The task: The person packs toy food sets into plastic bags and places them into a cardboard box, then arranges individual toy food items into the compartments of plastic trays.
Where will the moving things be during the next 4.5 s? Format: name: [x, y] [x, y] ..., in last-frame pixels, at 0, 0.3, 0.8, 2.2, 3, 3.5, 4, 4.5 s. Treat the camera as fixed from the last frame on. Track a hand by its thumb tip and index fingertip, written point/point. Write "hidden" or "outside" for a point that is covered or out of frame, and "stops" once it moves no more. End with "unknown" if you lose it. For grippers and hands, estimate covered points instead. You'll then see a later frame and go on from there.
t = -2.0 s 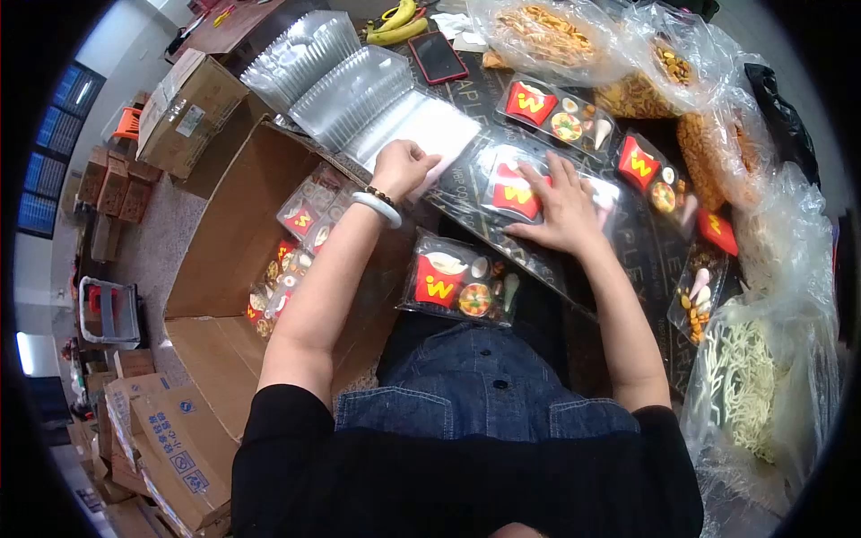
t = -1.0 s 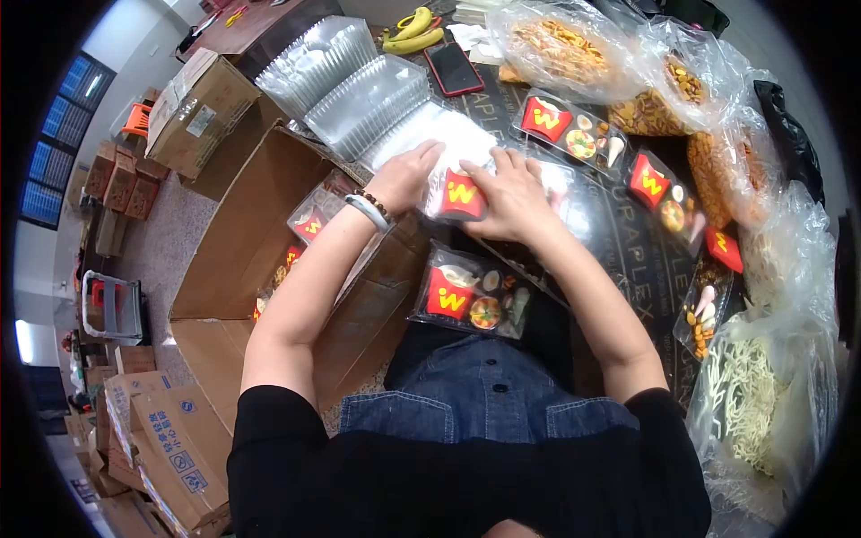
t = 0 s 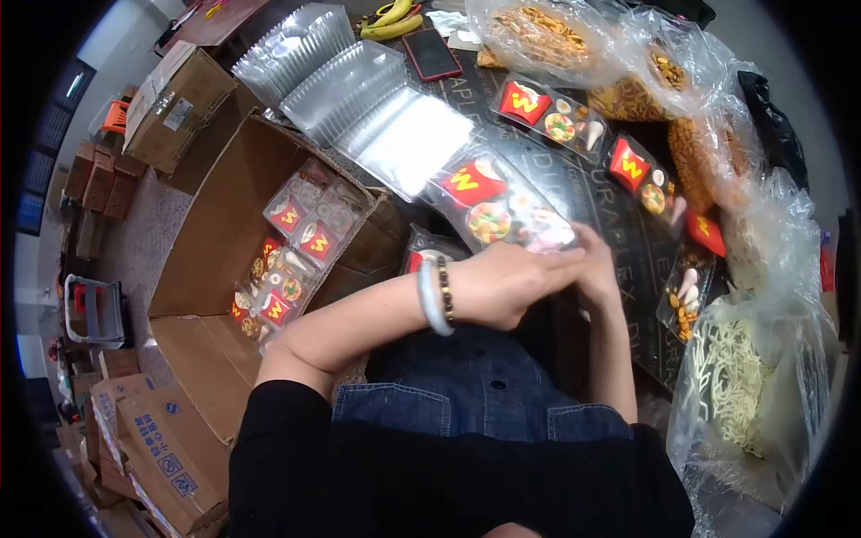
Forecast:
toy food set in clear tray: [500, 213] [496, 279] [474, 269] [468, 279] [462, 289] stops
toy food set in clear tray: [648, 183] [648, 183] [648, 183] [648, 183] [648, 183] [649, 181] [617, 236] [546, 218]
clear plastic bag: [500, 213] [504, 252] [473, 256] [468, 275] [465, 291] stops
left hand: [523, 295]/[586, 264] [440, 200]/[478, 192] [456, 171]/[467, 174] [457, 249]/[455, 237] [468, 324]/[473, 302] [354, 92]/[339, 93] [348, 92]/[339, 100] [338, 103]/[338, 94]
right hand: [550, 247]/[559, 219] [578, 267]/[592, 250] [483, 184]/[480, 170] [532, 269]/[524, 266] [636, 447]/[628, 446] [635, 213]/[661, 155] [591, 273]/[612, 191] [525, 263]/[540, 176]

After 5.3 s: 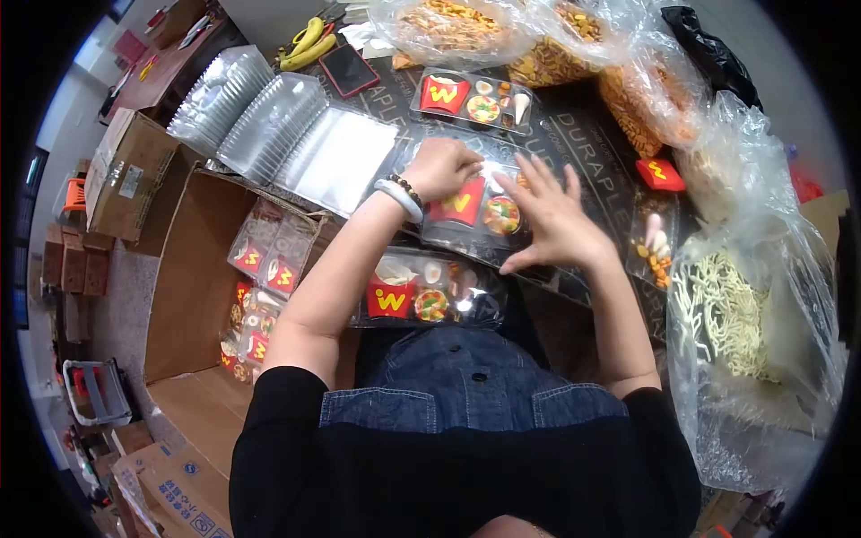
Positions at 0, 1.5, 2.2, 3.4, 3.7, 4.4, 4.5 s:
toy food set in clear tray: [495, 208] [484, 196] [424, 184] [433, 201] [440, 242] [437, 266] [436, 267]
clear plastic bag: hidden [353, 152] [357, 165] [434, 201] [442, 220] [434, 253] [434, 253]
clear plastic tray lid: [478, 199] [479, 185] [428, 177] [433, 199] [442, 238] [438, 266] [437, 267]
left hand: [475, 172]/[478, 161] [352, 174]/[348, 156] [325, 174]/[335, 141] [459, 272]/[513, 217] [332, 176]/[338, 174] [398, 179]/[411, 178] [397, 179]/[409, 177]
right hand: [510, 261]/[504, 168] [458, 234]/[457, 168] [406, 221]/[386, 160] [493, 212]/[496, 181] [510, 206]/[523, 183] [403, 180]/[395, 168] [415, 159]/[409, 156]

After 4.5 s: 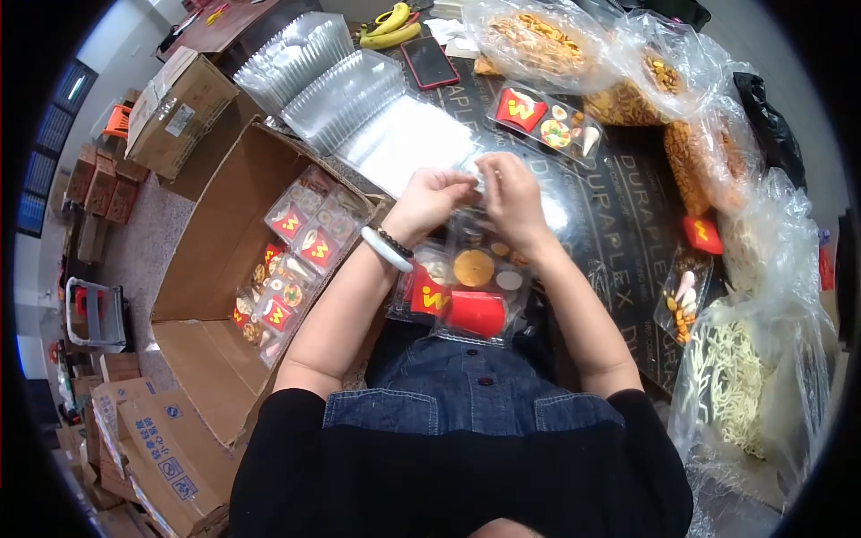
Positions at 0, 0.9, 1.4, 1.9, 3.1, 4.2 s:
toy food set in clear tray: [482, 276] [485, 278] [448, 285] [454, 295] stops
toy food set in clear tray: [546, 122] [546, 122] [549, 121] [531, 197] [525, 214] [521, 199]
clear plastic bag: [482, 262] [486, 278] [449, 285] [457, 295] stops
clear plastic tray lid: [482, 276] [485, 278] [448, 285] [454, 295] stops
clear plastic tray lid: hidden hidden hidden [347, 86] [350, 87] [522, 192]
left hand: [467, 183]/[478, 184] [455, 218]/[453, 212] [494, 345]/[499, 305] [359, 118]/[344, 109] [335, 116]/[344, 101] [471, 184]/[465, 163]
right hand: [491, 168]/[485, 164] [547, 257]/[538, 256] [543, 155]/[571, 106] [537, 244]/[558, 170] [572, 267]/[601, 212] [520, 252]/[524, 176]

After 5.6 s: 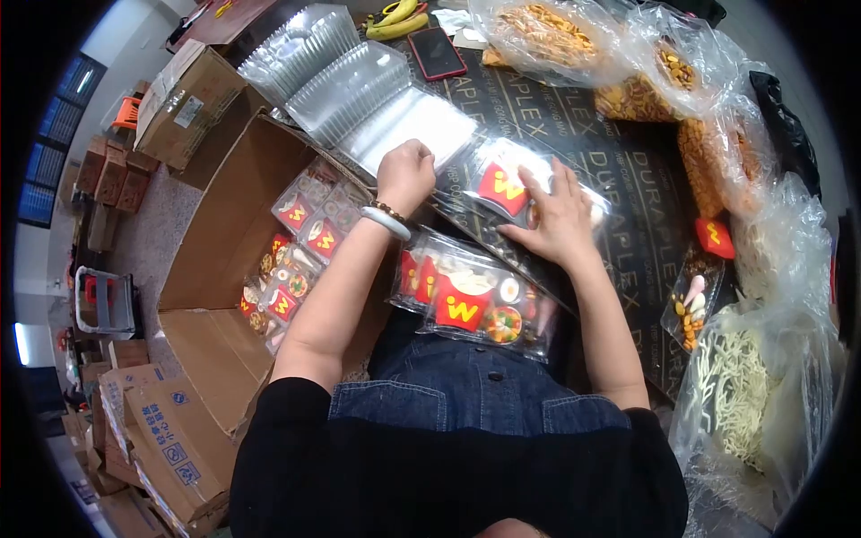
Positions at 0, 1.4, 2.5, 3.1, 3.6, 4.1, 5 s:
toy food set in clear tray: [535, 195] [542, 196] [501, 187] [485, 174] [494, 200] [516, 293] [510, 262]
clear plastic bag: [420, 134] [421, 136] [431, 149] [455, 160] [494, 200] [524, 256] [511, 249]
clear plastic tray lid: [535, 188] [541, 189] [500, 181] [484, 173] [493, 199] [515, 293] [510, 262]
left hand: [426, 159]/[427, 162] [431, 173]/[445, 148] [405, 150]/[419, 121] [441, 196]/[479, 143] [549, 288]/[602, 244] [479, 170]/[505, 147] [484, 169]/[496, 168]
right hand: [508, 230]/[524, 169] [515, 230]/[531, 169] [490, 223]/[483, 156] [516, 184]/[544, 143] [556, 241]/[552, 229] [602, 223]/[613, 209] [671, 153]/[662, 152]

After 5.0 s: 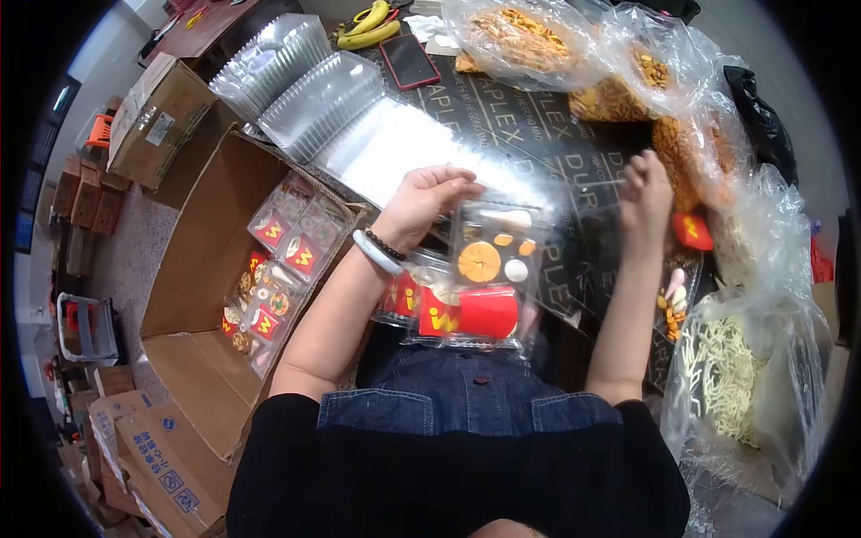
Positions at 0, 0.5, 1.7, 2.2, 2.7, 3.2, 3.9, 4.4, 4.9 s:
toy food set in clear tray: [494, 272] [494, 272] [486, 333] [460, 331] [431, 331] [333, 322] [217, 282] [246, 272] [201, 286]
clear plastic bag: [494, 258] [495, 266] [486, 333] [460, 331] [431, 331] [333, 322] [217, 282] [246, 272] [201, 286]
clear plastic tray lid: [494, 272] [492, 273] [481, 329] [460, 328] [437, 328] [357, 310] [221, 280] [249, 271] hidden
left hand: [463, 181]/[475, 178] [452, 214]/[465, 212] [450, 331]/[444, 298] [422, 310]/[373, 250] [416, 340]/[364, 274] [310, 339]/[284, 261] [207, 302]/[215, 295] [235, 285]/[232, 289] [214, 224]/[201, 212]
right hand: [648, 155]/[639, 154] [550, 217]/[543, 218] [624, 483]/[633, 474] [517, 332]/[531, 306] [504, 295]/[467, 295] [433, 306]/[411, 264] [368, 266]/[382, 224] [416, 300]/[433, 258] [416, 289]/[417, 251]

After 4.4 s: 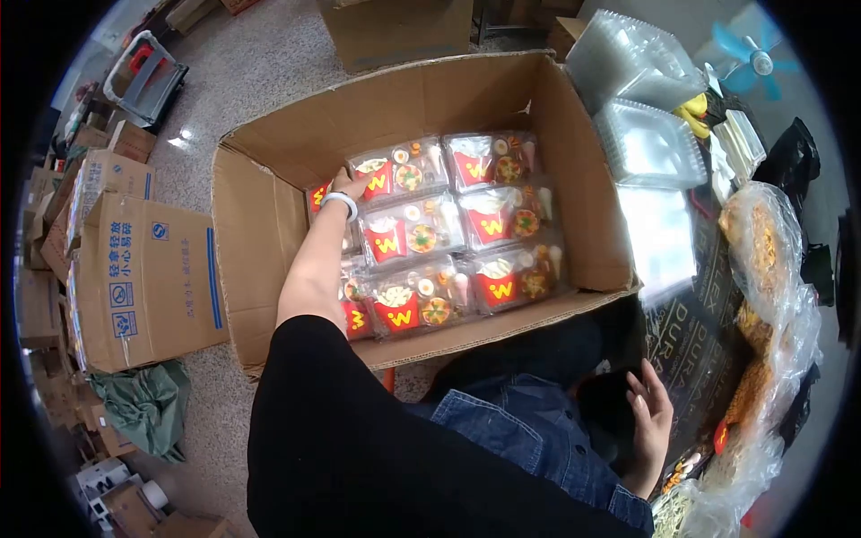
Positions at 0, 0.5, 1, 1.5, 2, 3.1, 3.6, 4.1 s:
small stack of clear compartment trays: [642, 56] [642, 56] [647, 49] [650, 50] [649, 53] [730, 126] [733, 348] [720, 382]
left hand: [373, 172]/[358, 169] [498, 134]/[492, 103] [665, 78]/[646, 66] [659, 73]/[650, 69] [658, 76]/[651, 74] [749, 129]/[749, 142] [746, 373]/[755, 353] [743, 396]/[748, 382]
right hand: [637, 397]/[648, 365] [640, 388]/[650, 356] [696, 325]/[705, 286] [679, 112]/[683, 96] [682, 105]/[681, 92] [769, 188]/[756, 172] [744, 377]/[742, 368] [737, 403]/[738, 394]

